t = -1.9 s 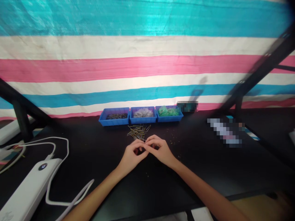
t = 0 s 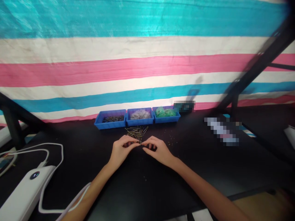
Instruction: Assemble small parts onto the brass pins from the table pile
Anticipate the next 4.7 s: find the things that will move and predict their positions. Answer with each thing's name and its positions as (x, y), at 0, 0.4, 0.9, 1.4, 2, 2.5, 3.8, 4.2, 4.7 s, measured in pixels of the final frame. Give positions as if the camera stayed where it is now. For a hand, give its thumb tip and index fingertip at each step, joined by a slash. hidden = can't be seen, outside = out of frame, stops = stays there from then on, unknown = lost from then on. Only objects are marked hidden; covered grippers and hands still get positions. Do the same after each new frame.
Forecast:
thin brass pin: (141, 144) (142, 145) (143, 145) (142, 148) (117, 126) hidden hidden hidden hidden
left hand: (139, 144)/(138, 142) (142, 146)/(141, 144) (142, 145)/(141, 145) (147, 153)/(146, 151) (119, 127)/(118, 124) (131, 138)/(130, 135) (140, 150)/(139, 151) (141, 150)/(139, 149) (140, 147)/(140, 150)

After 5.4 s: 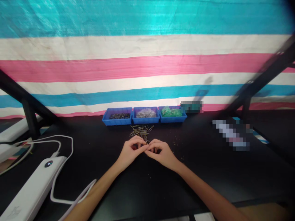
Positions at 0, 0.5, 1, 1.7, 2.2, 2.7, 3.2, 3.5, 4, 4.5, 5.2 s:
thin brass pin: (147, 145) (146, 143) (148, 142) (127, 121) hidden hidden hidden hidden hidden hidden hidden
left hand: (147, 147)/(146, 146) (146, 143)/(144, 144) (146, 145)/(146, 144) (129, 122)/(128, 120) (142, 141)/(141, 137) (146, 147)/(150, 147) (145, 146)/(147, 141) (147, 148)/(151, 145) (146, 144)/(146, 139) (146, 144)/(146, 143) (150, 149)/(150, 148)
right hand: (146, 152)/(146, 152) (148, 148)/(147, 148) (151, 142)/(150, 144) (152, 141)/(150, 141) (152, 145)/(150, 140) (152, 146)/(149, 141) (152, 145)/(148, 138) (152, 145)/(149, 144) (154, 143)/(153, 144) (150, 145)/(149, 145) (150, 145)/(149, 144)

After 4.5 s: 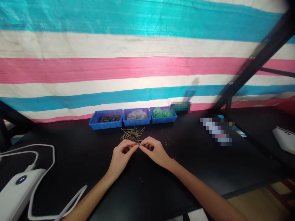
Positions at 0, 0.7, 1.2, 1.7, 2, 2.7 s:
thin brass pin: (139, 145) (139, 148) (113, 124) hidden hidden hidden
left hand: (137, 147)/(137, 146) (141, 152)/(141, 151) (115, 125)/(113, 122) (128, 140)/(126, 134) (137, 151)/(137, 149) (134, 150)/(134, 149)
right hand: (141, 147)/(140, 148) (141, 148)/(140, 147) (144, 144)/(142, 142) (142, 151)/(140, 145) (141, 154)/(138, 147) (143, 148)/(140, 147)

